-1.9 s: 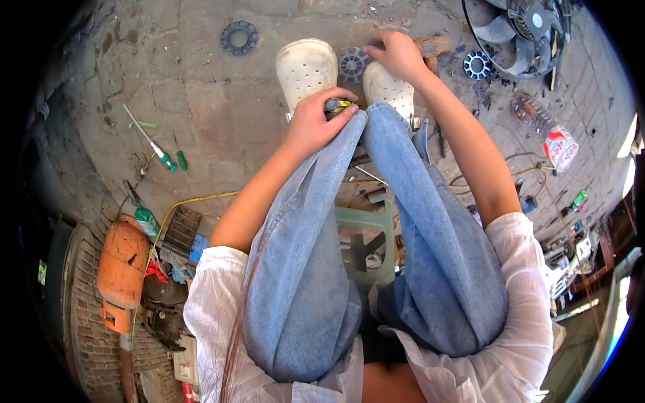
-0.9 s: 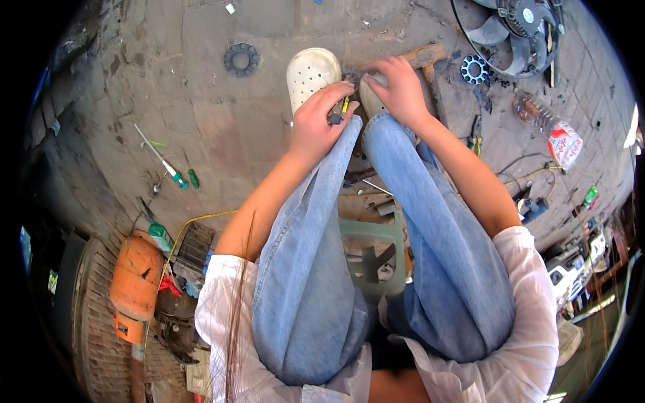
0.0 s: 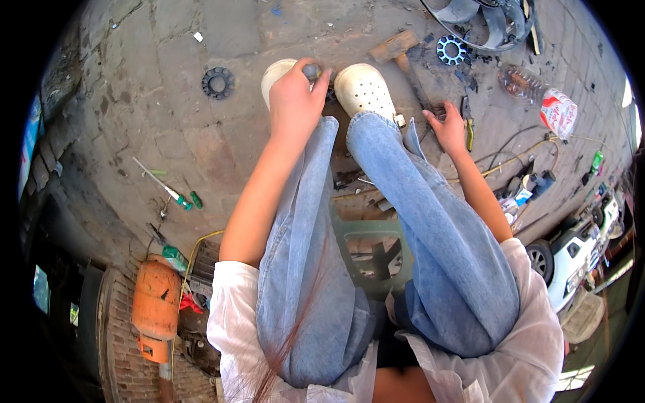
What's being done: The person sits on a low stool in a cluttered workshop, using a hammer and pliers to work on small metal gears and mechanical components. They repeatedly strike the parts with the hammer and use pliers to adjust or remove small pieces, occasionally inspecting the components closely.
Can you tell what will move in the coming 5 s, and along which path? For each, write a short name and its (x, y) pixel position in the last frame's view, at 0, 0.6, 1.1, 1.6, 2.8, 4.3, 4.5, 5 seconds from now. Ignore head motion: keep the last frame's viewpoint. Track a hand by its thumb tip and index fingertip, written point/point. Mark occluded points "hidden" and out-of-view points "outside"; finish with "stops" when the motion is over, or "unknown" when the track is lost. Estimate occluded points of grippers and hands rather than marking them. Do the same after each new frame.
rusty hammer with dark handle: (409, 73) (406, 68) (460, 82) (470, 114) (526, 157) (412, 86) stops
yellow and black screwdriver: (313, 74) (332, 70) (343, 66) (350, 62) (348, 68) (326, 109) (281, 83) (288, 73)
left hand: (328, 73)/(319, 67) (342, 71)/(328, 64) (346, 74)/(332, 67) (350, 74)/(338, 64) (348, 76)/(337, 68) (332, 101)/(330, 89) (298, 75)/(297, 72) (304, 70)/(299, 68)
right hand: (427, 113)/(438, 106) (433, 105)/(434, 126) (479, 142)/(465, 139) (453, 141)/(463, 135) (490, 167)/(477, 139) (431, 121)/(444, 133) stops

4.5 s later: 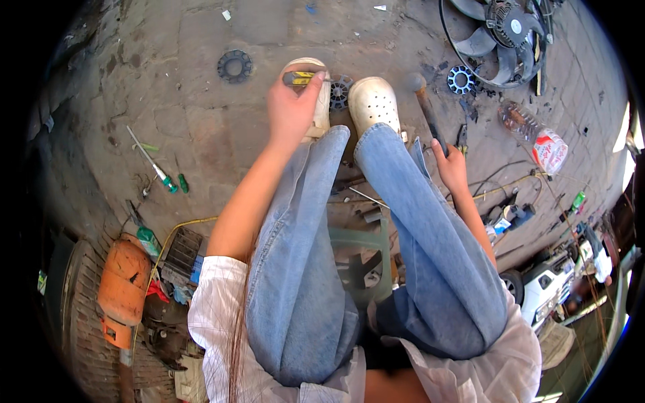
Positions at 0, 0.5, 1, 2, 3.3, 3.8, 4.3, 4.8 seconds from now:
rusty hammer with dark handle: (425, 106) (426, 105) (425, 105) (425, 109) (423, 110) (430, 103) (431, 102) (438, 88)
yellow and black screwdriver: (302, 79) (311, 71) (334, 58) (331, 77) (336, 69) (335, 76) (338, 72) (349, 70)
left hand: (321, 75)/(320, 71) (328, 71)/(322, 69) (344, 66)/(334, 62) (344, 83)/(342, 78) (348, 75)/(339, 70) (349, 79)/(342, 71) (349, 80)/(343, 70) (356, 78)/(348, 70)
right hand: (432, 141)/(439, 158) (434, 141)/(441, 160) (433, 141)/(439, 159) (432, 142)/(440, 156) (431, 143)/(441, 155) (439, 137)/(442, 153) (443, 134)/(445, 157) (461, 140)/(454, 162)

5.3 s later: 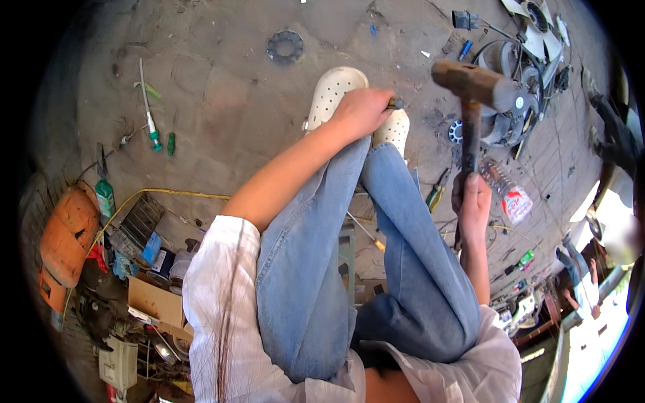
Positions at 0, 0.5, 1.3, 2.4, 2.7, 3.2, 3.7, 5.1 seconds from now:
rusty hammer with dark handle: (471, 113) (509, 154) (445, 143) (447, 126) stops
yellow and black screwdriver: (394, 103) (393, 108) (368, 151) (296, 119) (304, 115) (304, 115) (304, 115) hidden
slotted metal motor rotor with shaft: (370, 112) (370, 112) (370, 112) (370, 115) (367, 136) (352, 126) (349, 121) (341, 122)
left hand: (388, 111)/(389, 100) (387, 114)/(386, 105) (359, 141)/(376, 137) (281, 111)/(288, 92) (362, 133)/(350, 114) (345, 107)/(358, 112) (336, 103)/(353, 105) (325, 105)/(344, 103)
right hand: (473, 172)/(456, 190) (484, 207)/(461, 201) (436, 175)/(439, 186) (376, 129)/(382, 119) (376, 155)/(383, 146) (392, 114)/(398, 105) (360, 105)/(363, 92) (525, 228)/(526, 228)

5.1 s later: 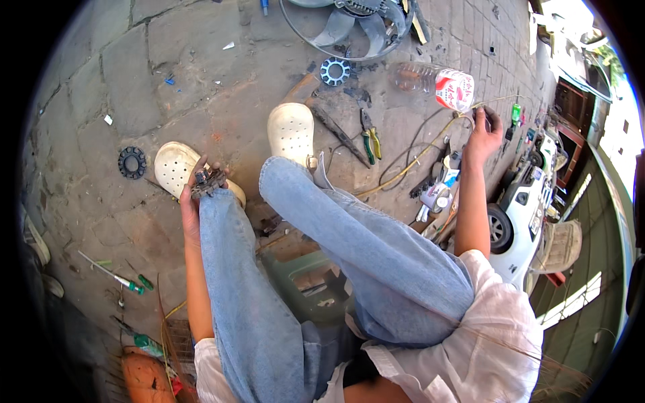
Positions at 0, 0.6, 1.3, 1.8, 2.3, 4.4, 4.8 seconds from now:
slotted metal motor rotor with shaft: (209, 181) (166, 198) outside outside outside outside outside
left hand: (184, 184)/(205, 157) (154, 201)/(152, 143) outside outside outside outside outside
right hand: (482, 109)/(483, 107) (460, 135)/(457, 126) outside outside outside stops

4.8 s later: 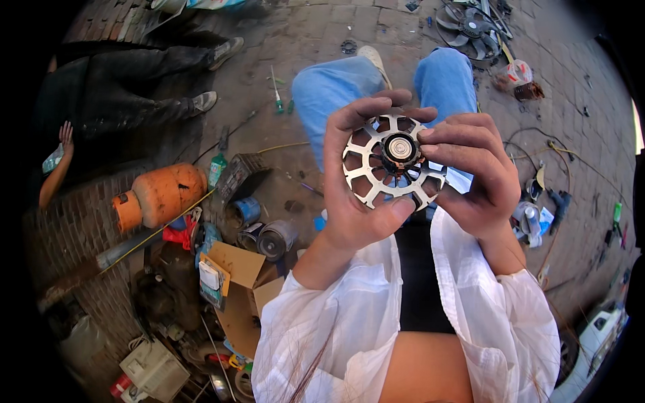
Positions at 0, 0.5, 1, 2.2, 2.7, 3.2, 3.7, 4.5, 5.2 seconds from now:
slotted metal motor rotor with shaft: (395, 161) (392, 178) (385, 177) (413, 111) (410, 116) (407, 119) (404, 125) (399, 76) (401, 24)
left hand: (415, 206)/(379, 97) (353, 193)/(406, 96) (332, 160)/(424, 103) (379, 116)/(427, 113) (406, 141)/(419, 122) (404, 141)/(418, 125) (403, 144)/(419, 126) (393, 105)/(402, 94) (347, 52)/(345, 54)
right hand: (422, 184)/(426, 146) (418, 209)/(423, 181) (409, 195)/(421, 187) (442, 112)/(438, 111) (445, 110)/(433, 111) (445, 111)/(434, 112) (440, 118)/(435, 114) (438, 66)/(429, 57) (409, 29)/(411, 31)

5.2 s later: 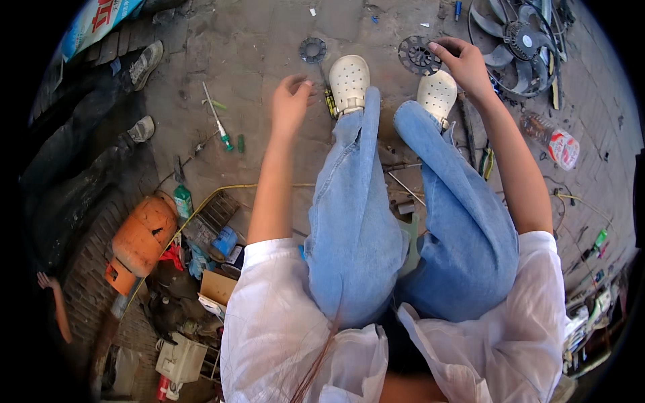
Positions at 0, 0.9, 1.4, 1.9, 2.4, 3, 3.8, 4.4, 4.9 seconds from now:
yellow and black screwdriver: (330, 100) (330, 101) (325, 100) (348, 69) (367, 63) (378, 55) (396, 59) stops
slotted metal motor rotor with shaft: (420, 55) (394, 79) stops
left hand: (309, 83)/(306, 78) (334, 105)/(321, 100) (331, 103)/(321, 97) (346, 71)/(334, 59) (369, 64)/(362, 48) (384, 60)/(374, 46) (406, 67)/(396, 56) (401, 63)/(394, 54) (403, 65)/(397, 58)
right hand: (430, 47)/(432, 44) (402, 74)/(400, 70) (399, 74)/(400, 71) (467, 84)/(463, 87) (470, 131)/(475, 136) (467, 132)/(473, 136) (464, 135)/(475, 133) (462, 135)/(473, 132) (460, 128)/(460, 138)

